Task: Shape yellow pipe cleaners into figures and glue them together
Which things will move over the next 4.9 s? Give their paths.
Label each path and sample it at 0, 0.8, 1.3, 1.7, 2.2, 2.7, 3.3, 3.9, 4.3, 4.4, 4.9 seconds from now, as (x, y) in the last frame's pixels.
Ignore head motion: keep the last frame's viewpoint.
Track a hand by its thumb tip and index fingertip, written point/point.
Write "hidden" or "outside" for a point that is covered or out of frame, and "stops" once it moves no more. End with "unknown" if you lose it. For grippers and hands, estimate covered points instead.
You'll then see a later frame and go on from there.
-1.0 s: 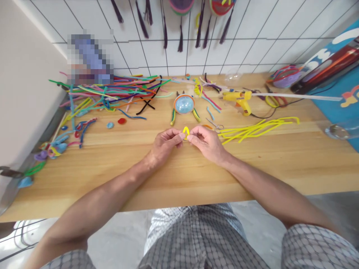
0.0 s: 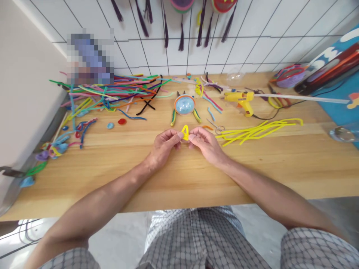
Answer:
long yellow pipe cleaner: hidden hidden hidden hidden (238, 137) (231, 138) (234, 134) (231, 135) (216, 141) stops
left hand: (186, 134)/(181, 140) (187, 138)/(181, 142) (186, 134)/(183, 138) (185, 133)/(180, 136) (187, 136)/(182, 137) (189, 136)/(185, 137) (189, 137)/(187, 137) (190, 137)/(189, 139) (186, 135)/(185, 137) stops
right hand: (186, 135)/(189, 139) (186, 141)/(191, 145) (183, 141)/(187, 145) (182, 147)/(183, 147) (246, 141)/(238, 138) (235, 135)/(233, 137) (194, 134)/(195, 135) (194, 136)/(192, 137) (200, 133)/(201, 137) (214, 123)/(217, 128) (241, 107)/(245, 102)

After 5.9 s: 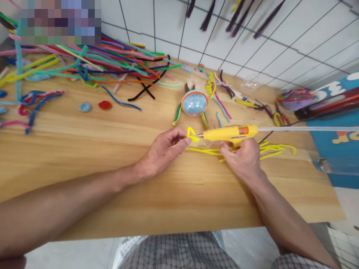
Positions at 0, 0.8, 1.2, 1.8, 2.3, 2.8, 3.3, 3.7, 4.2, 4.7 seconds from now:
yellow hot glue gun: (231, 134) (229, 135) (229, 135) (229, 135) (228, 136) (229, 136) (229, 136) (279, 111) (255, 108) (255, 112)
right hand: (220, 142)/(223, 144) (219, 142)/(222, 145) (220, 142)/(224, 145) (221, 143)/(225, 148) (222, 143)/(227, 150) (223, 144)/(228, 152) (221, 144)/(225, 150) (255, 120)/(259, 122) (249, 117)/(252, 114) (226, 149)/(225, 143)

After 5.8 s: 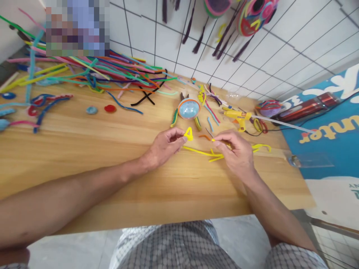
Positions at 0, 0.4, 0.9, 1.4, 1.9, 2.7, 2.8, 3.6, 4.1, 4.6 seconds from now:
small yellow pipe cleaner triangle: (189, 134) (189, 135) (190, 136) (190, 137) (190, 138) (192, 139) (192, 140) (192, 142) stops
left hand: (189, 140)/(186, 139) (189, 140)/(187, 140) (190, 141)/(188, 141) (191, 142)/(188, 142) (191, 142)/(188, 142) (190, 144)/(189, 144) (190, 144)/(189, 145) (192, 146)/(188, 148) (193, 149)/(190, 147) (190, 147)/(187, 148)
right hand: (213, 140)/(212, 141) (200, 138)/(196, 139) (198, 140)/(194, 141) (197, 140)/(192, 141) (197, 140)/(192, 142) (193, 143)/(195, 143) (193, 143)/(195, 144) (195, 146)/(195, 147) stops

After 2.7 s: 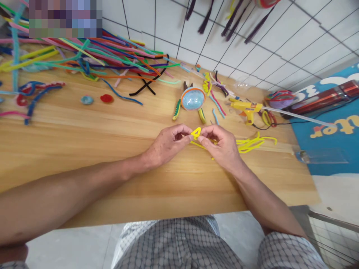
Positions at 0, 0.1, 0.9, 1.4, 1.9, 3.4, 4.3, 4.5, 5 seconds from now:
small yellow pipe cleaner triangle: (196, 133) (197, 134) (196, 136) (195, 137) (194, 136) (211, 103) (229, 109) stops
long yellow pipe cleaner: (238, 142) (238, 142) (236, 142) (236, 142) (235, 142) (255, 121) (316, 111) (342, 103) outside
left hand: (194, 138)/(193, 138) (195, 138)/(193, 139) (196, 140)/(192, 143) (197, 143)/(194, 141) (195, 141)/(191, 142) (218, 111)/(202, 112) (242, 121)/(220, 118) stops
right hand: (198, 137)/(200, 137) (197, 137)/(200, 139) (199, 140)/(199, 141) (199, 141)/(200, 141) (198, 141)/(198, 142) (237, 138)/(229, 130) (235, 111)/(231, 118) (233, 113)/(232, 119) (234, 118)/(235, 118)

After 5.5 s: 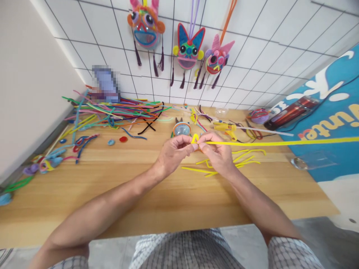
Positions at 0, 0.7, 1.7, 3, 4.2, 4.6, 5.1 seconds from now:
long yellow pipe cleaner: (272, 143) (251, 141) (254, 136) (273, 143) (247, 138) stops

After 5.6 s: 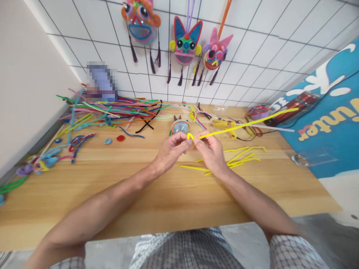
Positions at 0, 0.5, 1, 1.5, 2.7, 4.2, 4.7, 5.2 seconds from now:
small yellow pipe cleaner triangle: (190, 137) (191, 139) (190, 139) (190, 138) (182, 128) (184, 129) (185, 130) (190, 131)
long yellow pipe cleaner: (244, 125) (237, 124) (243, 123) (234, 125) (206, 133) (206, 135) (207, 135) (211, 134)
left hand: (195, 141)/(189, 145) (191, 138)/(188, 144) (195, 142)/(189, 145) (194, 141)/(188, 144) (187, 132)/(182, 137) (193, 132)/(188, 138) (191, 133)/(189, 141) (193, 136)/(186, 143)
right hand: (192, 138)/(194, 141) (193, 137)/(195, 139) (196, 135)/(198, 141) (195, 135)/(197, 140) (191, 136)/(188, 130) (195, 132)/(189, 131) (195, 133)/(191, 131) (197, 130)/(195, 130)

